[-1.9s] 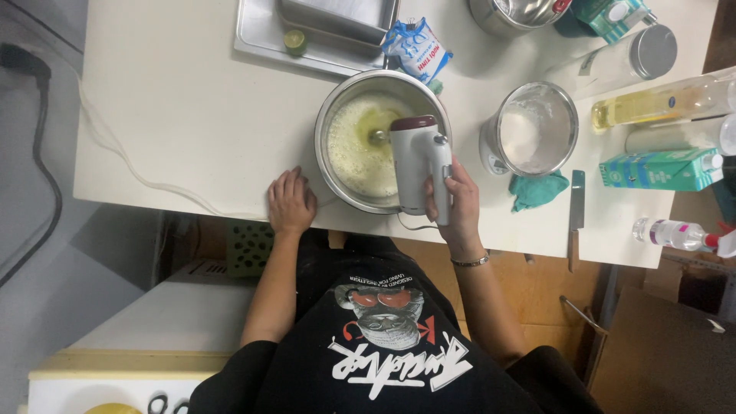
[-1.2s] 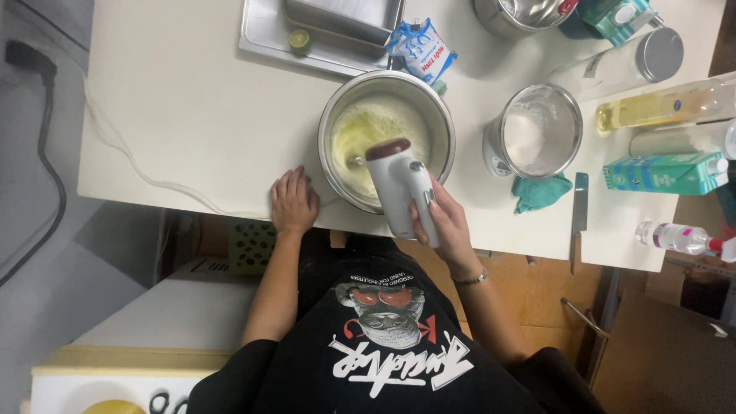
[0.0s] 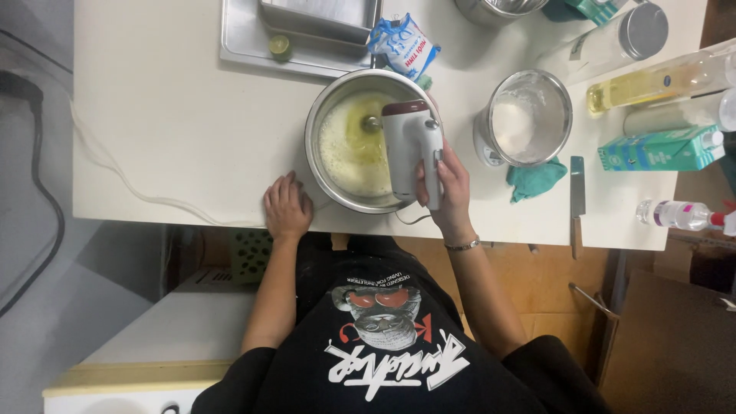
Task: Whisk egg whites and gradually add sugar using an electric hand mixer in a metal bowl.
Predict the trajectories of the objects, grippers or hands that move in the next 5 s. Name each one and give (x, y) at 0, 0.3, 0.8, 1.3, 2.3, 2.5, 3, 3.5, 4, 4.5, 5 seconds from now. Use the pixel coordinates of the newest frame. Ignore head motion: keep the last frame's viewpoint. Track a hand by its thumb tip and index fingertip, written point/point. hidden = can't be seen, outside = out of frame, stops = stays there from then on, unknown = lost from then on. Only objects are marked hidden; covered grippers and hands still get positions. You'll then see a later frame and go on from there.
white and maroon electric hand mixer: (412, 149) (404, 156) (409, 170) (409, 169) (431, 221) (428, 224) (425, 228) stops
left hand: (304, 196)/(298, 184) (305, 196)/(299, 185) (305, 196)/(298, 184) (304, 197)/(298, 184) (321, 140)/(321, 161) (320, 139)/(319, 160) stops
right hand: (440, 163)/(429, 132) (432, 169)/(422, 136) (421, 190)/(425, 175) (419, 188)/(422, 181) (437, 255)/(438, 249) (432, 259)/(434, 257) stops

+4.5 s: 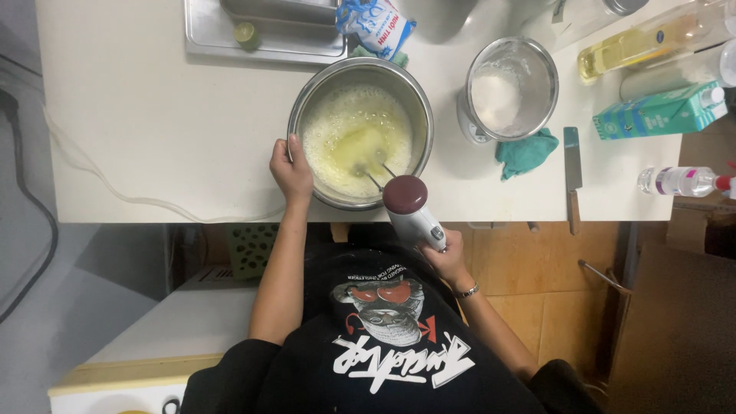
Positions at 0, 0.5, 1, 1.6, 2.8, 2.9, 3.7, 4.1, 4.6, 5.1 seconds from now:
white and maroon electric hand mixer: (413, 213) (415, 215) (416, 213) (414, 209) (419, 198) (419, 197) (423, 191) (423, 191) (422, 193) (420, 200)
right hand: (423, 244)/(424, 243) (426, 245)/(425, 240) (427, 244)/(426, 240) (424, 239)/(423, 236) (428, 227)/(431, 228) (428, 225)/(431, 226) (431, 219)/(434, 224) (431, 219)/(433, 224) (431, 222)/(433, 226) (432, 228)/(434, 226)

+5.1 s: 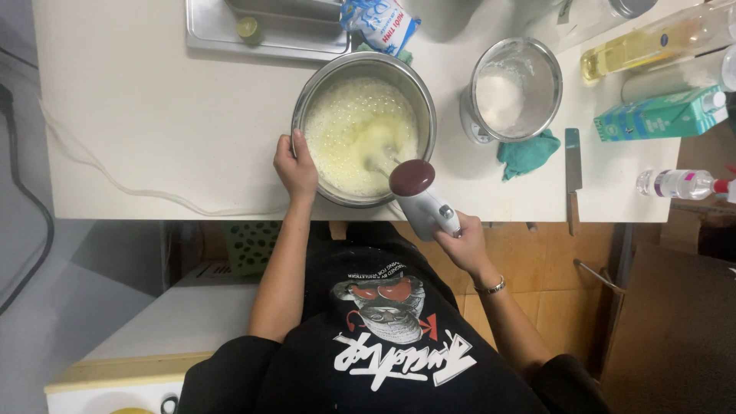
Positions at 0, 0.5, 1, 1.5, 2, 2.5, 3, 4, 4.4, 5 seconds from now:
white and maroon electric hand mixer: (422, 200) (416, 198) (419, 203) (421, 204) (420, 203) (419, 201) (419, 201) (422, 201) (419, 200) (424, 171)
small metal bowl of sugar: (515, 90) (515, 90) (515, 90) (515, 90) (515, 90) (515, 90) (515, 90) (515, 90) (514, 79) outside
left hand: (297, 131)/(300, 154) (297, 131)/(300, 154) (296, 131)/(299, 155) (295, 131)/(301, 154) (295, 131)/(298, 154) (295, 132)/(299, 155) (294, 129)/(298, 152) (437, 78)/(430, 70) (475, 71)/(476, 84) (273, 6)/outside
right hand: (434, 228)/(436, 226) (431, 226)/(431, 221) (433, 230)/(434, 226) (435, 233)/(435, 231) (434, 231)/(435, 228) (433, 230)/(434, 227) (432, 229)/(434, 227) (429, 228)/(429, 223) (425, 230)/(426, 223) (432, 194)/(431, 194)

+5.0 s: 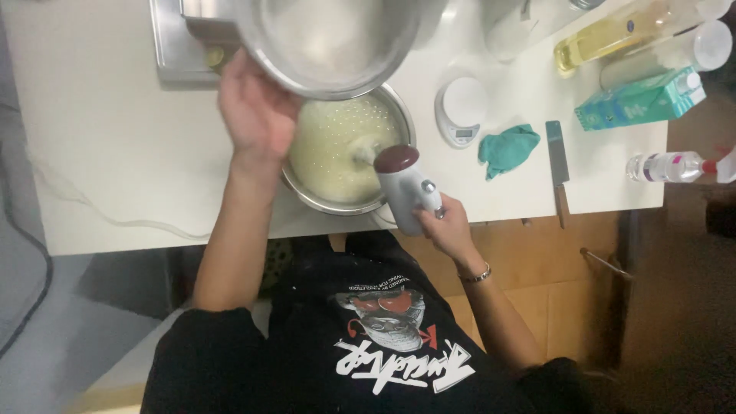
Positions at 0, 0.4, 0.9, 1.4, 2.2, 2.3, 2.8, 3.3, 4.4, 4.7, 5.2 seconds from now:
white and maroon electric hand mixer: (407, 187) (380, 150) (378, 196) (411, 182) (407, 180) (408, 184) (410, 198) (408, 196) (378, 157) (371, 181) (373, 188)
small metal bowl of sugar: (333, 25) (123, 117) (116, 144) (135, 136) (199, 132) (217, 129) (275, 131) (276, 126) (199, 154) (193, 156) (187, 128)
left hand: (236, 52)/(274, 33) (94, 204)/(128, 163) (97, 236)/(118, 194) (116, 223)/(130, 185) (185, 195)/(182, 168) (199, 188)/(196, 162) (266, 194)/(256, 189) (293, 190)/(283, 188) (188, 207)/(195, 195) (192, 208)/(196, 193) (223, 188)/(228, 186)
right hand: (417, 210)/(417, 209) (390, 163)/(390, 164) (393, 212)/(393, 208) (422, 194)/(422, 196) (418, 195)/(417, 196) (417, 197)/(417, 198) (417, 214)/(418, 214) (415, 214)/(417, 214) (385, 166)/(389, 172) (383, 196)/(383, 197) (386, 202)/(384, 202)

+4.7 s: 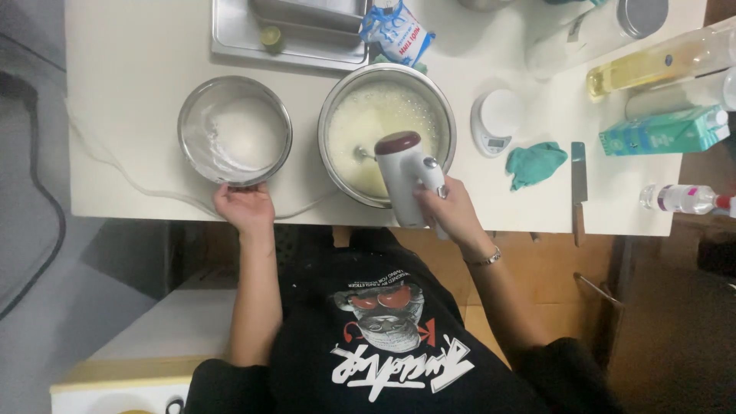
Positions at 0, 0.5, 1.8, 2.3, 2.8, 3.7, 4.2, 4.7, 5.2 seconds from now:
white and maroon electric hand mixer: (409, 177) (411, 184) (420, 207) (458, 184) (436, 148) (413, 199) (438, 203) (444, 185) (435, 169)
small metal bowl of sugar: (235, 131) (225, 109) stops
left hand: (222, 183)/(227, 168) (252, 167)/(256, 166) (274, 180)/(260, 163) (275, 182)/(261, 164) (215, 217)/(189, 229) (206, 228)/(221, 227) stops
right hand: (420, 193)/(419, 194) (422, 199)/(420, 199) (431, 228)/(430, 225) (465, 199)/(466, 201) (443, 160)/(445, 166) (426, 215)/(424, 215) (449, 220)/(448, 221) (472, 192)/(454, 195) (467, 177)/(442, 170)

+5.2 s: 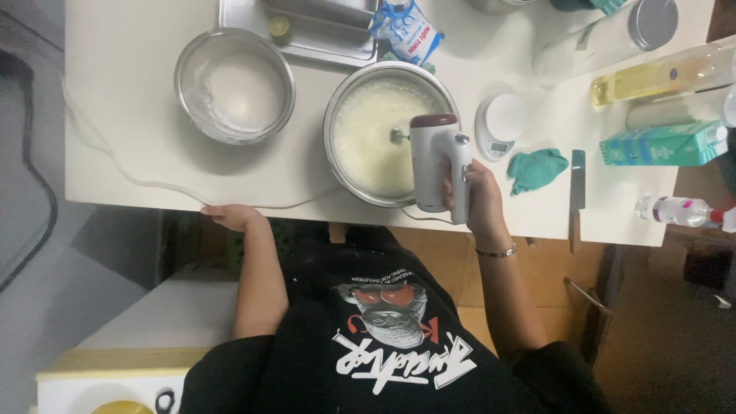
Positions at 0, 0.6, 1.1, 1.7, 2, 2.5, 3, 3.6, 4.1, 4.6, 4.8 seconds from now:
white and maroon electric hand mixer: (438, 162) (412, 140) (399, 158) (416, 213) (421, 223) (419, 228) (416, 230) stops
left hand: (200, 211)/(214, 213) (200, 210)/(214, 209) (199, 209)/(213, 209) (299, 153)/(306, 152) (310, 138)/(325, 143) (310, 141)/(325, 160) stops
right hand: (470, 171)/(444, 164) (441, 149)/(416, 142) (428, 174)/(405, 170) (426, 248)/(428, 247) (428, 256)/(426, 258) (422, 264)/(424, 263) (419, 267)/(421, 266) (421, 270)/(421, 270) stops

